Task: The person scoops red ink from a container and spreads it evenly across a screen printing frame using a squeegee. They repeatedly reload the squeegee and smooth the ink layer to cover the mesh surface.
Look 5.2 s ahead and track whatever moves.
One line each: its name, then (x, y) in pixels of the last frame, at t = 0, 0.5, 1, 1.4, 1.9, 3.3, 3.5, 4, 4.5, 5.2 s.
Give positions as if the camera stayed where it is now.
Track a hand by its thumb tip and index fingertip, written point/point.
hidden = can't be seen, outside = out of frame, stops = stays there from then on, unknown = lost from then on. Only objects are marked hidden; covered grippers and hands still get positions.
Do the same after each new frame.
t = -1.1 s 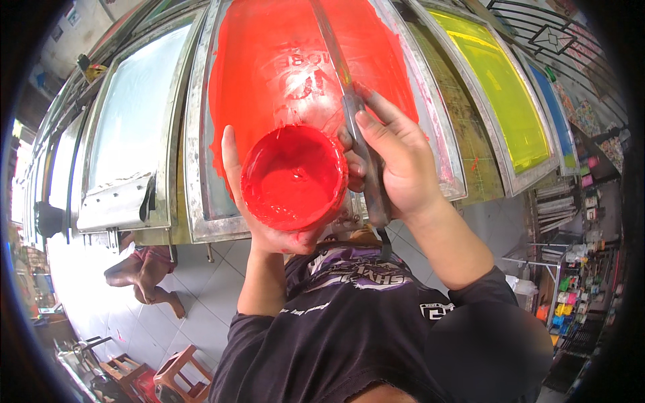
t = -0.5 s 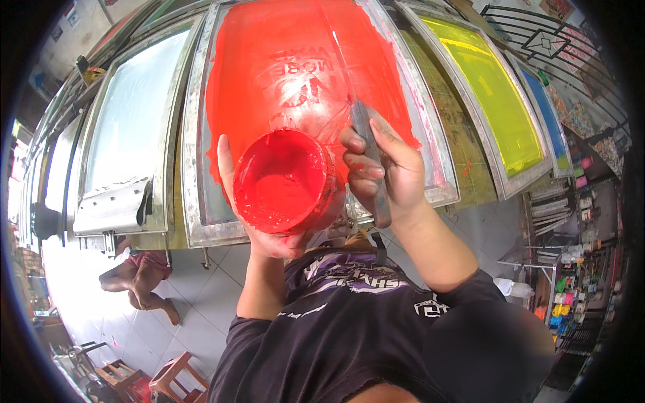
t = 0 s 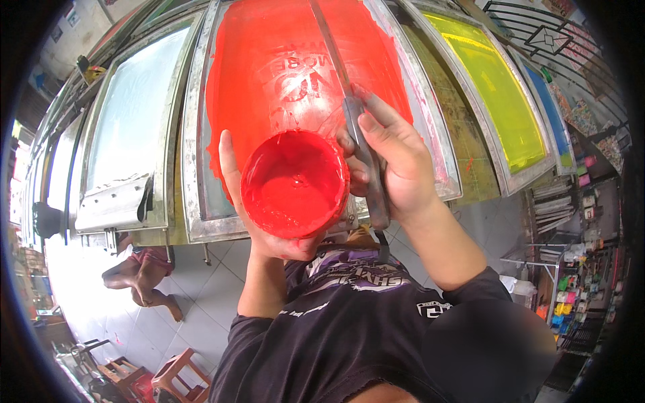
red ink container: (295, 184) (280, 174) (285, 139) (277, 126) (251, 126) (256, 132) (237, 127) (209, 147) (194, 176) (193, 180)
long metal spatula with dark handle: (350, 98) (362, 100) (331, 112) (342, 102) (327, 140) (300, 143) (323, 162) (450, 166) (482, 221) (469, 197)
left hand: (330, 241)/(228, 136) (310, 221)/(210, 138) (319, 164)/(209, 119) (310, 147)/(197, 113) (291, 143)/(177, 134) (305, 153)/(178, 137) (290, 145)/(161, 140) (241, 158)/(142, 157) (215, 181)/(147, 176) (215, 181)/(146, 181)
right hand: (365, 115)/(344, 86) (386, 132)/(364, 101) (394, 195)/(381, 142) (416, 165)/(398, 132) (432, 195)/(395, 174) (379, 202)/(354, 163) (405, 220)/(378, 184) (482, 226)/(473, 189) (506, 254)/(498, 229) (491, 222)/(481, 202)

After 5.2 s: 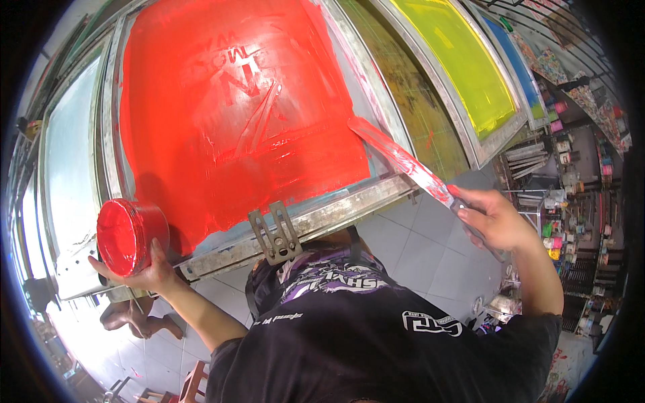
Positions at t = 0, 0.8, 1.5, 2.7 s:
red ink container: (131, 237) (133, 242) (134, 241) (121, 197)
long metal spatula with dark handle: (433, 186) (403, 141) (352, 58) (297, 164)
left hand: (150, 232)/(93, 252) (150, 238)/(93, 257) (155, 237)/(96, 258) (166, 199)/(69, 229)
right hand: (461, 215)/(448, 189) (425, 162)/(412, 143) (365, 64)/(356, 60) (440, 185)/(388, 184)

